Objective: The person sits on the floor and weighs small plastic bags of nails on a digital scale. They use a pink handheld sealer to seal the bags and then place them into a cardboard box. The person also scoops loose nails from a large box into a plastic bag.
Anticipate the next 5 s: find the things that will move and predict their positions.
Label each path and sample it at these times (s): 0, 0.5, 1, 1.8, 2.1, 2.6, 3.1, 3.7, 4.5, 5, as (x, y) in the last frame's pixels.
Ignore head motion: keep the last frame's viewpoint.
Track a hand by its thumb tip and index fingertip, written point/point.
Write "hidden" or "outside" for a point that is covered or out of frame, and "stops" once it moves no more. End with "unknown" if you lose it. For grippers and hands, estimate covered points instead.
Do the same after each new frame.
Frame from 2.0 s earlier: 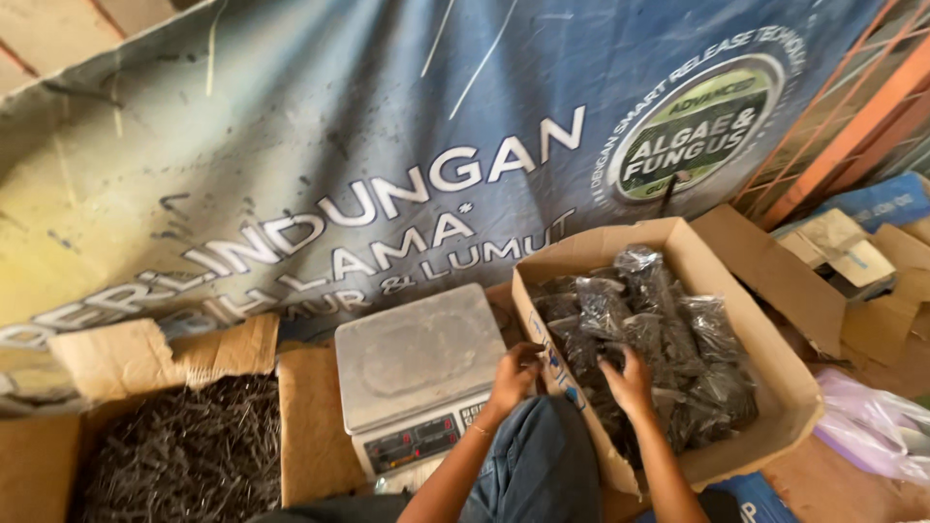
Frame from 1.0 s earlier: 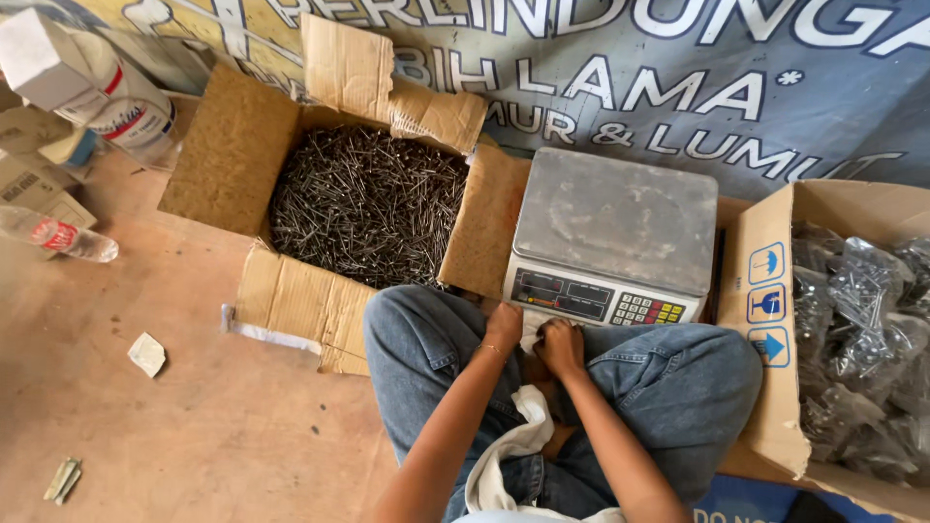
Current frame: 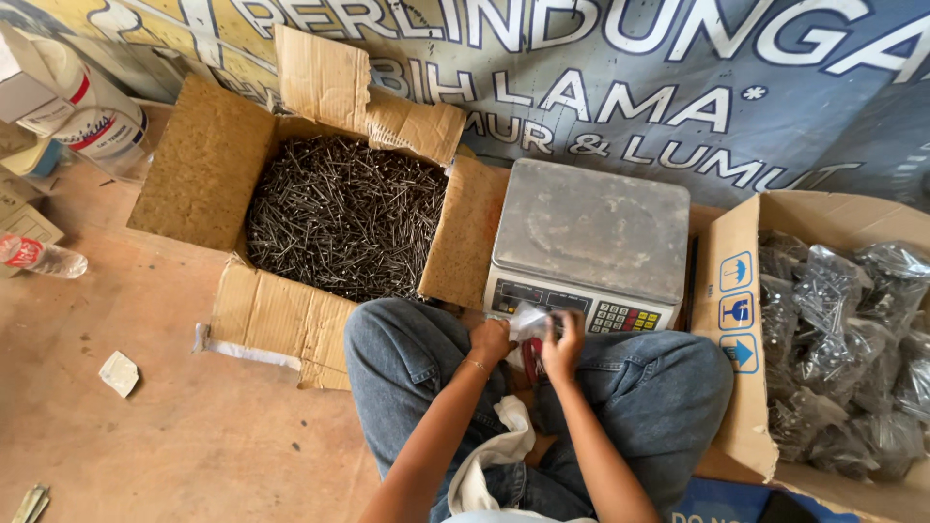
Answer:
small clear plastic bag: (529, 321) (540, 322) (546, 286) (551, 304) (562, 294) (544, 306) (548, 297) (555, 319) (563, 321) (554, 312)
left hand: (517, 341)/(503, 328) (527, 301)/(524, 318) (535, 313)/(508, 271) (557, 327)/(527, 293) (555, 317)/(546, 295) (527, 297)/(535, 308) (551, 311)/(536, 289) (530, 297)/(537, 296) (539, 310)/(540, 291) (541, 331)/(536, 299)
right hand: (550, 315)/(550, 312) (567, 307)/(582, 303) (544, 317)/(549, 322) (567, 314)/(568, 318) (571, 320)/(573, 331) (565, 317)/(579, 308) (573, 312)/(575, 311) (579, 325)/(576, 312) (602, 316)/(590, 298) (549, 334)/(580, 321)

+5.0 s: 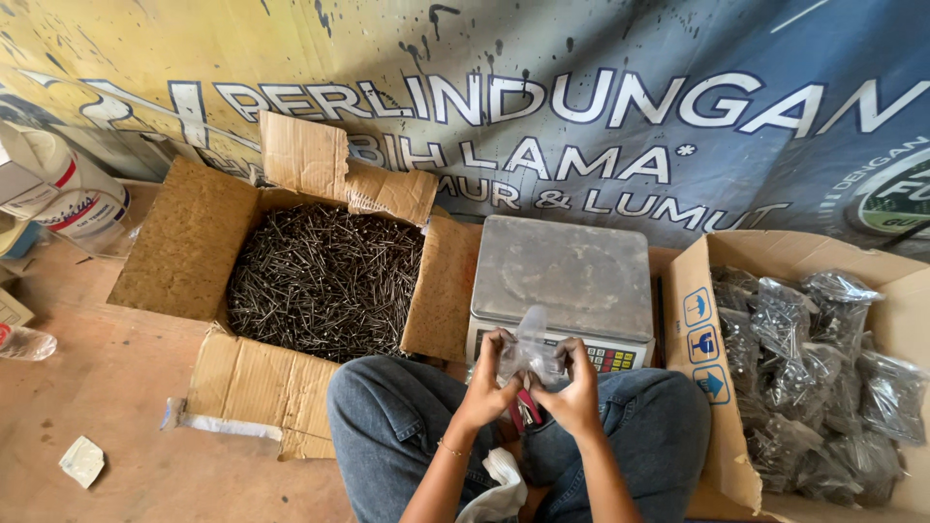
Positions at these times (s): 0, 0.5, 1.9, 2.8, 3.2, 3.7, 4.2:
small clear plastic bag: (530, 352) (535, 356) (466, 316) (372, 315) (357, 306) (358, 312) (342, 306)
left hand: (520, 372)/(513, 341) (524, 366)/(522, 348) (446, 335)/(453, 319) (351, 309)/(361, 302) (354, 309)/(358, 292) (341, 315)/(336, 298) (343, 322)/(325, 302)
right hand: (528, 374)/(556, 359) (549, 359)/(560, 355) (480, 322)/(469, 316) (394, 310)/(383, 300) (371, 314)/(378, 309) (366, 283)/(362, 272) (393, 373)/(364, 334)

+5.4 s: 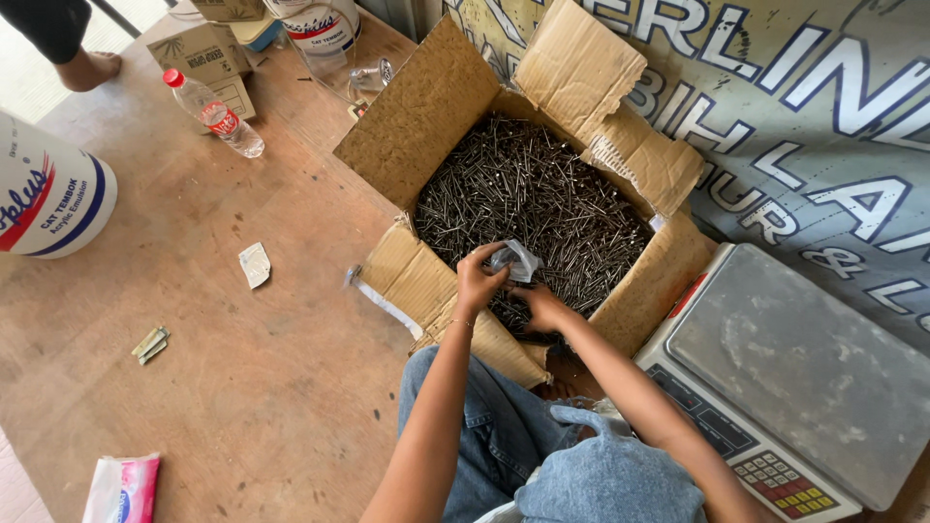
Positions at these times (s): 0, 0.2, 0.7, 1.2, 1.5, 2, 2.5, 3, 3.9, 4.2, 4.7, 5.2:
handful of nails: hidden hidden hidden hidden hidden hidden (531, 296) (548, 278) (526, 262) (517, 261) hidden hidden
right hand: (524, 333)/(506, 292) (523, 320)/(516, 299) (526, 282)/(522, 272) (518, 277)/(511, 267) (536, 307)/(541, 294) (527, 325)/(513, 296) (536, 325)/(531, 308) (552, 286)/(556, 264) (534, 267)/(531, 251) (523, 269)/(516, 256) (517, 265)/(513, 252) (533, 266)/(538, 264)

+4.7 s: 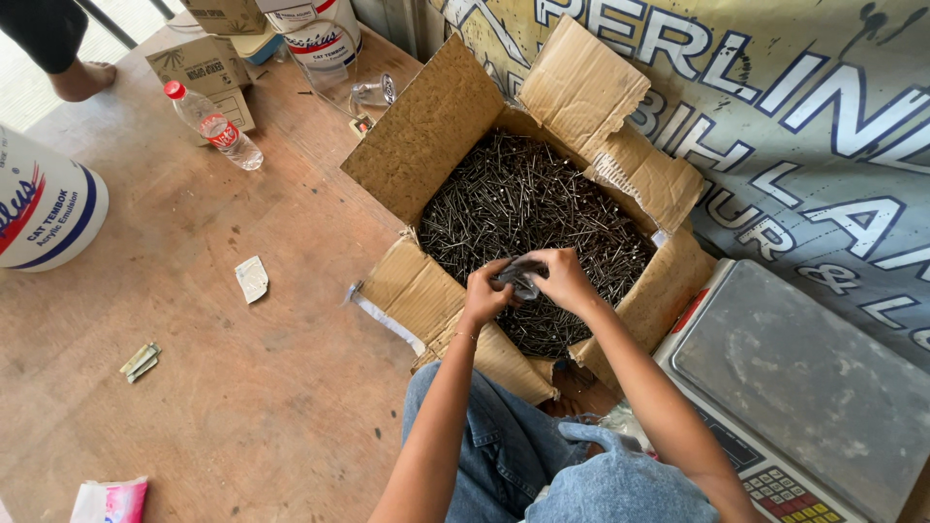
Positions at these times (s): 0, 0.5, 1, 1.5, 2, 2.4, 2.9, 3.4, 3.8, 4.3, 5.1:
small clear plastic bag: (520, 280) (518, 279) (515, 280) (514, 283) (516, 281) (516, 281) (517, 284) (517, 279) (517, 280) (521, 280) (536, 267)
handful of nails: hidden hidden hidden hidden hidden (537, 305) (524, 271) (525, 280) hidden hidden hidden
left hand: (512, 288)/(515, 261) (508, 288)/(518, 261) (507, 287)/(514, 259) (507, 291)/(514, 263) (504, 288)/(514, 262) (506, 289)/(516, 263) (507, 289)/(514, 264) (510, 290)/(518, 263) (506, 289)/(515, 262) (506, 290)/(517, 262) (517, 269)/(530, 250)
right hand: (525, 278)/(521, 265) (540, 279)/(544, 277) (524, 343)/(508, 318) (507, 323)/(508, 315) (522, 337)/(510, 324) (542, 316)/(537, 304) (522, 274)/(530, 264) (534, 290)/(527, 287) (531, 284)/(532, 273) (541, 288)/(545, 287) (549, 272)/(549, 265)

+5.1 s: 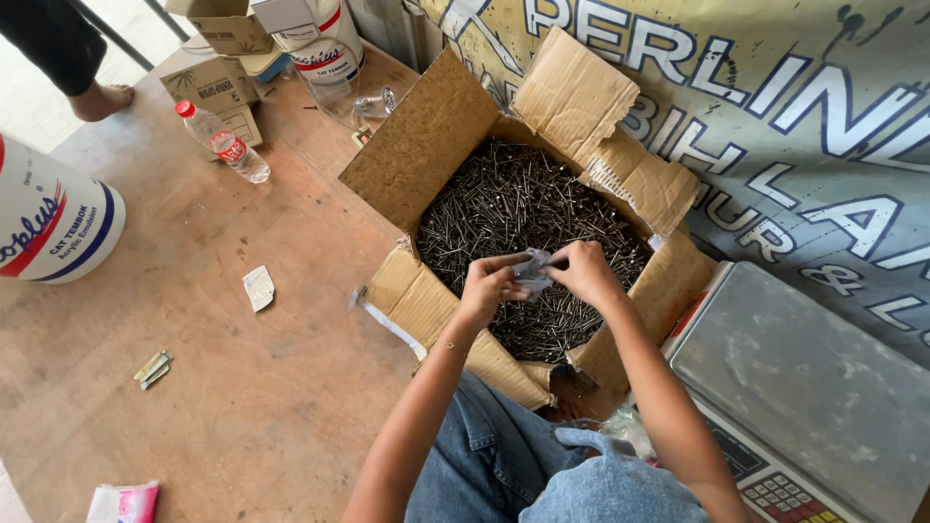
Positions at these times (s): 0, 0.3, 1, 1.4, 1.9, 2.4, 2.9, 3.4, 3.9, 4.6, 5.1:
small clear plastic bag: (532, 272) (534, 279) (531, 284) (529, 283) (523, 281) (515, 278) (516, 279) (509, 284) (515, 286) stops
left hand: (513, 274)/(526, 255) (510, 281)/(526, 257) (508, 284)/(526, 275) (520, 275)/(523, 266) (507, 290)/(517, 269) (504, 289)/(507, 265) (504, 288)/(512, 265) (498, 292)/(507, 269) (500, 291)/(506, 270) (509, 295)/(510, 270) (510, 298)/(514, 273)
right hand: (544, 277)/(545, 270) (544, 280)/(538, 272) (544, 278)/(536, 271) (542, 283)/(531, 274) (543, 282)/(549, 280) (522, 353)/(506, 307) (516, 345)/(504, 308) (502, 348)/(501, 296) (520, 336)/(516, 320) (550, 296)/(548, 285) (540, 294)/(533, 292)

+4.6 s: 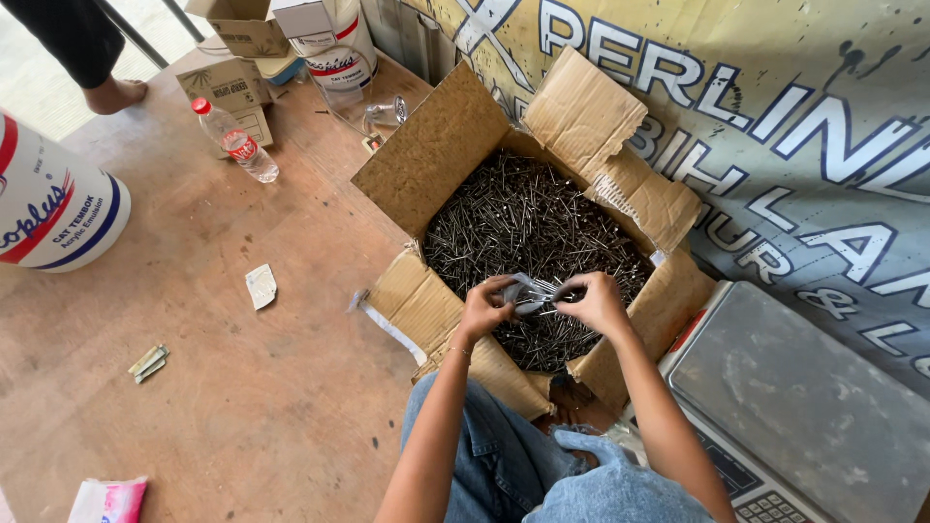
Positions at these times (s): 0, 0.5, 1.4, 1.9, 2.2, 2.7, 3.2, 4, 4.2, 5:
right hand: (556, 307)/(554, 295) (546, 304)/(539, 302) (527, 301)/(524, 299) (526, 299)/(517, 294) (521, 306)/(516, 298) (544, 286)/(526, 282) (518, 362)/(509, 322) (510, 348)/(510, 319) (492, 315)/(514, 310) (557, 322)/(555, 310)

